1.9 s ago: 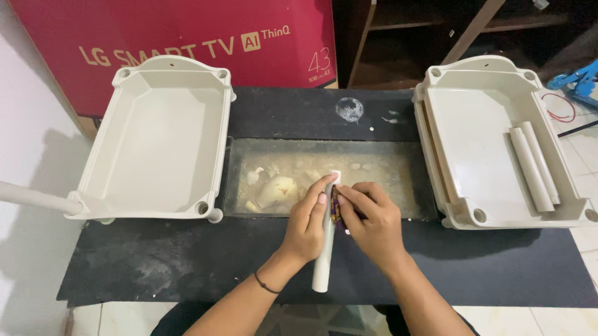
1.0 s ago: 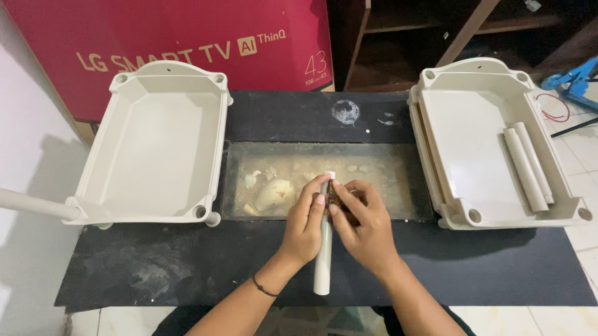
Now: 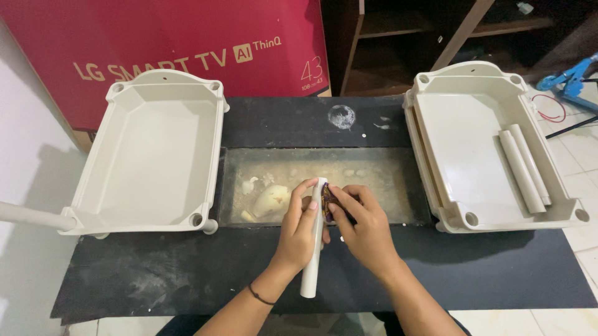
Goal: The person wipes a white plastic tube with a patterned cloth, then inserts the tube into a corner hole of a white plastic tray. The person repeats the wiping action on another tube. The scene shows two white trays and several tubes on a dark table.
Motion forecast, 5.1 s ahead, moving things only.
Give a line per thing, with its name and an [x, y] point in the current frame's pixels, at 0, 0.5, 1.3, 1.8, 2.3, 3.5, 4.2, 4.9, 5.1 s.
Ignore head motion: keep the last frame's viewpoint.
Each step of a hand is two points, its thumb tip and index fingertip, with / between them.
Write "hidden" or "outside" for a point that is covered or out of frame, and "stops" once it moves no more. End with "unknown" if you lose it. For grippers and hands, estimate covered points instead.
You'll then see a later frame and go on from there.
patterned cloth: [330, 203] [331, 203] [331, 207] [328, 210] [324, 211] [320, 207] [322, 206] [321, 209] [318, 211]
left hand: [314, 202]/[318, 180] [310, 203]/[316, 179] [311, 204]/[320, 186] [311, 205]/[318, 185] [307, 202]/[314, 182] [300, 199]/[309, 182] stops
right hand: [334, 207]/[333, 187] [325, 215]/[325, 188] [331, 207]/[325, 186] [327, 211]/[319, 189] [326, 208]/[319, 188] [320, 212]/[314, 192] [324, 206]/[318, 187] [322, 210]/[316, 191] [320, 212]/[314, 193]

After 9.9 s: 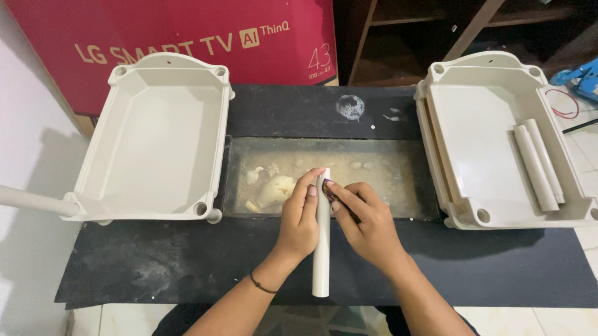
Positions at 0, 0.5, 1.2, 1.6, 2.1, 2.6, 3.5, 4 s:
patterned cloth: [332, 196] [330, 203] [340, 196] [334, 202] [341, 196] [342, 200] [342, 204] [338, 205]
right hand: [336, 205]/[330, 183] [336, 213]/[325, 195] [342, 203]/[335, 185] [341, 210]/[330, 193] [346, 202]/[338, 184] [346, 206]/[336, 188] [342, 212]/[335, 189] [339, 214]/[329, 194]

